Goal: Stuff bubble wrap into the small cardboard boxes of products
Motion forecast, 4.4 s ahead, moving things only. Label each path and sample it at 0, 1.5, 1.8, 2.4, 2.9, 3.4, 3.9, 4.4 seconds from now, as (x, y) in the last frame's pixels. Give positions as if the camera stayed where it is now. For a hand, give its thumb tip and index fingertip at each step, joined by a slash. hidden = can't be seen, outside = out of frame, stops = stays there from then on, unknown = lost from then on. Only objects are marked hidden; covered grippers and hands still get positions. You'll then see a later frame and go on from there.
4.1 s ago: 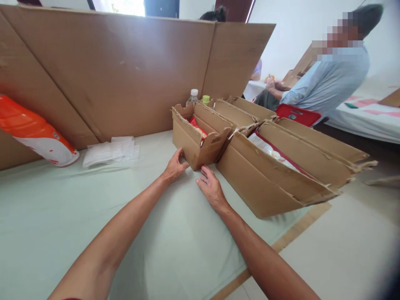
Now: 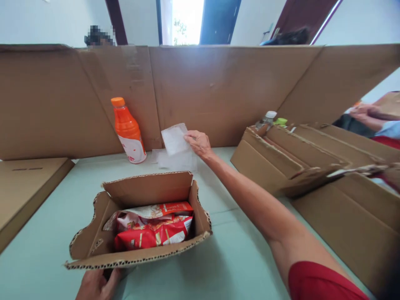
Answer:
small cardboard box with red snack packets: (145, 223) (120, 223) (118, 214) (119, 209) (119, 213) (119, 217) stops
bubble wrap strip: (175, 139) (232, 240) stops
bubble wrap sheet: hidden hidden hidden (179, 162) (192, 170) (206, 256) outside outside
left hand: (120, 262)/(117, 267) (110, 254)/(105, 251) (107, 252)/(104, 248) (106, 250)/(101, 245) (108, 250)/(104, 241) unknown
right hand: (186, 139)/(183, 141) (175, 236)/(173, 205) (183, 210)/(173, 199) (185, 163)/(185, 163) (207, 167)/(202, 167) outside (228, 266)/(221, 259) outside

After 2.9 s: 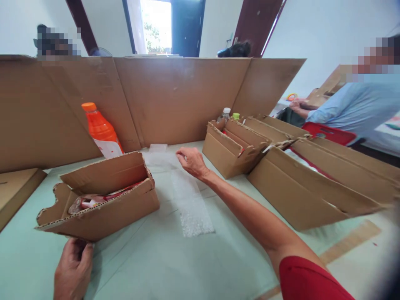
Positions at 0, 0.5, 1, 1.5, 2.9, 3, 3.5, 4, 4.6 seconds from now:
bubble wrap strip: (193, 208) (193, 208) (193, 208) (193, 208) (194, 211) (193, 211) (194, 201) (190, 196) (191, 224)
bubble wrap sheet: (166, 160) (177, 219) (179, 273) (205, 293) hidden hidden hidden hidden hidden
right hand: (178, 156)/(174, 156) (178, 250)/(178, 254) (198, 228)/(193, 224) (219, 231)/(204, 239) (214, 255)/(205, 256) (212, 250)/(205, 252) (215, 228)/(207, 218) (200, 218)/(192, 216) (208, 260)/(200, 252)

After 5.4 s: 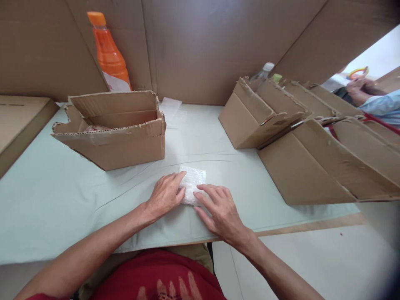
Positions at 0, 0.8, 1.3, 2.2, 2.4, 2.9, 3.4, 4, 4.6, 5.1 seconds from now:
small cardboard box with red snack packets: (114, 132) (114, 132) (114, 132) (114, 132) (114, 132) (114, 132) (103, 148) (95, 150) (90, 149) (127, 144)
bubble wrap strip: (192, 185) (168, 198) (162, 206) (162, 204) (163, 211) (174, 160) (72, 113) (112, 142) (94, 139) (141, 135)
left hand: (181, 188)/(185, 174) (171, 203)/(165, 182) (159, 206)/(155, 179) (157, 210)/(155, 181) (158, 217)/(160, 188) (84, 145)/(73, 109) (75, 187)/(76, 167) (77, 186)/(78, 170) (60, 194)/outside (116, 170)/(102, 155)
right hand: (198, 202)/(193, 192) (179, 207)/(176, 197) (169, 219)/(163, 189) (167, 204)/(164, 199) (166, 217)/(165, 203) (191, 156)/(196, 154) (114, 113)/(117, 111) (134, 140)/(135, 142) (176, 129)/(173, 120) (169, 159)/(170, 147)

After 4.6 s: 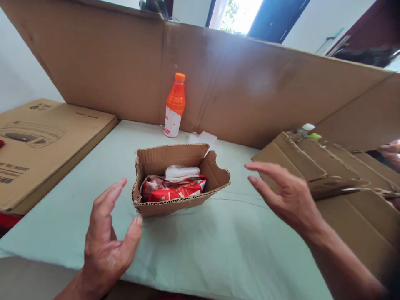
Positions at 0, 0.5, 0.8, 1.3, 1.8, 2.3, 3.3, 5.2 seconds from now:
small cardboard box with red snack packets: (177, 181) (182, 173) (251, 219) (256, 223) (370, 265) (352, 246) stops
bubble wrap strip: (182, 172) (196, 168) (260, 215) (280, 225) (393, 274) (391, 263) stops
left hand: (140, 213)/(121, 184) (169, 195)/(157, 177) (205, 215)/(200, 194) (223, 224)/(210, 204) (308, 276)/(307, 233) (285, 274)/(299, 256) (164, 209)/(167, 201) (182, 209)/(182, 202)
right hand: (246, 178)/(241, 168) (217, 197)/(217, 185) (281, 279)/(289, 255) (276, 273)/(312, 244) outside outside/(353, 293) outside/(300, 279) outside

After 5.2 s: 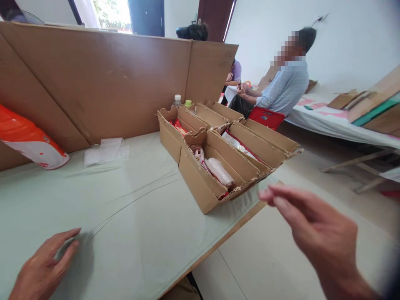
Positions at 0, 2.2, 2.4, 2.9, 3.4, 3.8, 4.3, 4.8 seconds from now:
bubble wrap strip: (219, 172) (79, 155) (73, 157) (75, 153) (79, 156) stops
rolled bubble wrap: hidden (112, 131) (88, 140) stops
folded bubble wrap: hidden hidden hidden hidden (181, 121) (114, 134) (104, 153) (104, 153)
left hand: (77, 245)/(83, 234) (77, 155)/(67, 148) (75, 162)/(63, 153) (88, 163)/(85, 152) (85, 184)/(83, 174) (94, 178)/(94, 169) (94, 179)/(96, 174) (95, 180)/(96, 177)
right hand: (263, 197)/(256, 187) (99, 131)/(103, 133) (101, 134)/(102, 138) (184, 124)/(183, 124) (184, 123)/(184, 121) (115, 134)/(114, 133) (195, 108)/(194, 108) (199, 125)/(202, 124)

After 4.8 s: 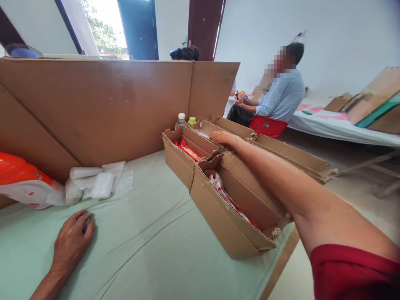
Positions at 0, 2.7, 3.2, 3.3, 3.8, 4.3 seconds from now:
loose bubble wrap piece: (202, 133) (104, 179) (102, 179) (100, 183) stops
left hand: (91, 221)/(92, 216) (124, 186)/(118, 182) (122, 185)/(116, 174) (125, 185)/(120, 173) (125, 201)/(127, 189) (176, 206)/(171, 178)
right hand: (206, 144)/(208, 143) (252, 148)/(250, 150) (254, 142)/(255, 145) (259, 139)/(259, 143) (245, 145)/(248, 142) (266, 116)/(261, 118)

